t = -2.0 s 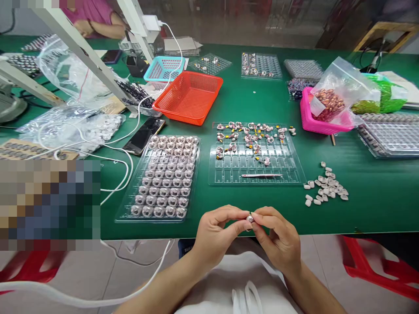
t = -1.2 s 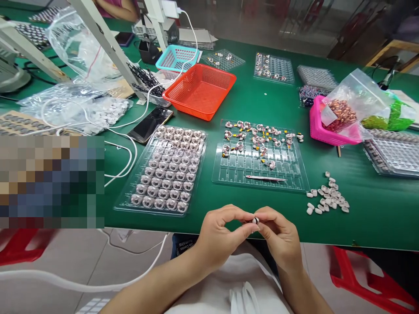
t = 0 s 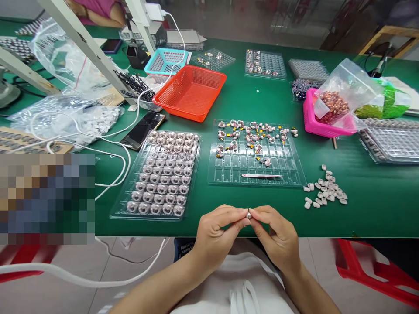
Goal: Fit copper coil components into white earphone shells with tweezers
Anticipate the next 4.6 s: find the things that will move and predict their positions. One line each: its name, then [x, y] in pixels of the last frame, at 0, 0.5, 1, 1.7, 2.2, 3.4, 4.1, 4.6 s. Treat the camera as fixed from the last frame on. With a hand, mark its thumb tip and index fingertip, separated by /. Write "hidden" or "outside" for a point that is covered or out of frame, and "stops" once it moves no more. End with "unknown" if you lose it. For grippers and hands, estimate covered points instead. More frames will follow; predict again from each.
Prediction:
white earphone shell assembly: [249, 215] [248, 215] [247, 224] [245, 233] [247, 228] [244, 215] [242, 208] [245, 214]
left hand: [248, 220]/[253, 218] [250, 220]/[250, 216] [253, 231]/[245, 222] [253, 242]/[241, 231] [253, 243]/[247, 223] [253, 214]/[247, 209] [240, 209]/[248, 203] [243, 214]/[249, 208]
right hand: [253, 221]/[248, 216] [252, 220]/[247, 217] [254, 228]/[246, 227] [249, 233]/[244, 240] [254, 229]/[246, 228] [253, 217]/[248, 207] [255, 210]/[250, 207] [250, 214]/[249, 218]

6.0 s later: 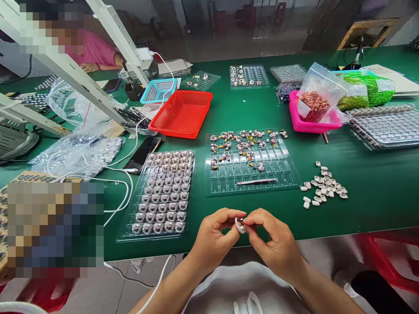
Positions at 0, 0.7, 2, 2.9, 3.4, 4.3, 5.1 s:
white earphone shell assembly: [240, 226] [240, 223] [238, 225] [241, 218] [239, 217] stops
left hand: [241, 224]/[247, 218] [250, 219]/[247, 220] [246, 226]/[239, 224] [244, 222]/[241, 220] [237, 223]/[242, 221] [236, 227]/[241, 225] [241, 229]/[240, 221]
right hand: [250, 226]/[243, 227] [250, 228]/[242, 225] [246, 228]/[244, 233] [245, 220]/[245, 226] [243, 219]/[242, 224] [246, 225]/[240, 229] [248, 230]/[240, 229]

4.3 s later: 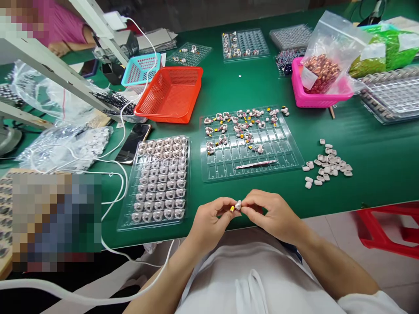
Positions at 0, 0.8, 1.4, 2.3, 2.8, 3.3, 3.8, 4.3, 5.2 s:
white earphone shell assembly: [238, 206] [236, 204] [238, 207] [239, 210] [241, 216] [237, 203] [236, 203] [233, 202] [233, 204]
metal tweezers: [256, 165] [256, 165] [256, 165] [256, 165] [256, 165] [255, 164] [263, 166] [273, 190] [276, 210]
left hand: [235, 211]/[240, 208] [239, 213]/[239, 205] [237, 213]/[242, 208] [234, 203]/[240, 206] [246, 220]/[246, 218] [241, 201]/[241, 199] [238, 200]/[240, 196] [232, 202]/[235, 196] [232, 203]/[234, 197]
right hand: [245, 208]/[239, 213] [247, 213]/[239, 213] [245, 210]/[242, 214] [250, 216]/[245, 221] [251, 226]/[245, 229] [260, 165]/[260, 170] [263, 163]/[262, 167] [267, 197]/[261, 197] [261, 212]/[263, 205]

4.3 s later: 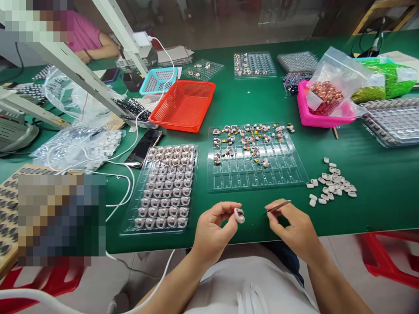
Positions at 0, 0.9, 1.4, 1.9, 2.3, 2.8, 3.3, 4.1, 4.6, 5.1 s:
metal tweezers: [279, 206] [285, 228] [284, 229] [285, 230] [284, 231] [284, 233] [281, 218] [269, 208] [280, 215] [284, 218]
left hand: [239, 215]/[242, 209] [238, 216]/[241, 211] [239, 216]/[241, 211] [238, 217]/[240, 212] [238, 216]/[240, 212] [237, 217]/[240, 212] [236, 219]/[242, 214] [238, 219]/[246, 219] [239, 219]/[246, 218] [238, 220]/[244, 216]
right hand: [272, 213]/[266, 212] [268, 228]/[271, 222] [264, 228]/[267, 224] [267, 229]/[270, 224] [265, 230]/[269, 224] [265, 231]/[268, 225] [264, 221]/[268, 217] [260, 211]/[264, 209] [272, 217]/[263, 220] [271, 220]/[269, 216]

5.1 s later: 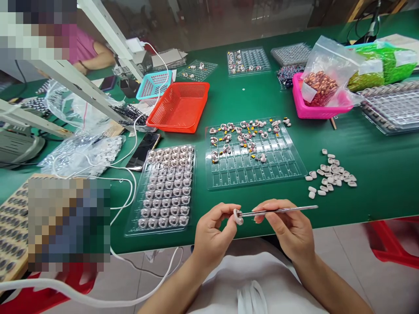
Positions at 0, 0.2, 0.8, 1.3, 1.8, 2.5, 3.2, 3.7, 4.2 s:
white earphone shell assembly: [238, 217] [238, 218] [241, 216] [244, 217] [244, 222] [245, 224] [243, 219] [239, 212] [242, 217]
metal tweezers: [279, 210] [269, 205] [263, 211] [260, 209] [261, 207] [262, 210] [256, 204] [256, 207] [261, 205]
left hand: [235, 215]/[241, 210] [235, 216]/[242, 213] [241, 214]/[243, 209] [242, 217]/[248, 205] [244, 220]/[251, 211] [245, 223]/[253, 214] [244, 218]/[248, 207] [240, 211]/[241, 206] [245, 216]/[245, 209]
right hand: [267, 213]/[264, 209] [265, 205]/[261, 206] [252, 215]/[245, 214] [245, 214]/[247, 218] [245, 219]/[251, 218] [247, 220]/[255, 221] [243, 217]/[249, 216] [244, 220]/[244, 219] [244, 218]/[245, 215]

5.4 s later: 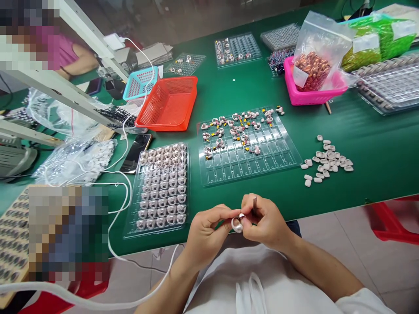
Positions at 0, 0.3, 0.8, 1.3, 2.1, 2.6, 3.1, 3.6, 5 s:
white earphone shell assembly: [238, 223] [237, 223] [236, 213] [229, 207] [232, 211] [235, 214] [237, 213] [237, 218] [234, 212]
metal tweezers: [255, 206] [253, 205] [259, 197] [265, 201] [253, 203] [254, 200] [259, 203] [251, 200] [261, 197]
left hand: [237, 221]/[244, 213] [238, 222]/[244, 214] [238, 213]/[238, 207] [233, 204]/[233, 203] [232, 211]/[235, 202] [232, 214]/[235, 207] [234, 215]/[235, 207] [234, 217]/[238, 212] [236, 209]/[235, 206]
right hand: [243, 222]/[249, 218] [241, 221]/[249, 218] [249, 211]/[245, 211] [257, 204]/[245, 208] [237, 214]/[241, 216] [239, 212]/[242, 214] [240, 211]/[242, 214] [238, 216]/[244, 211] [252, 203]/[242, 206]

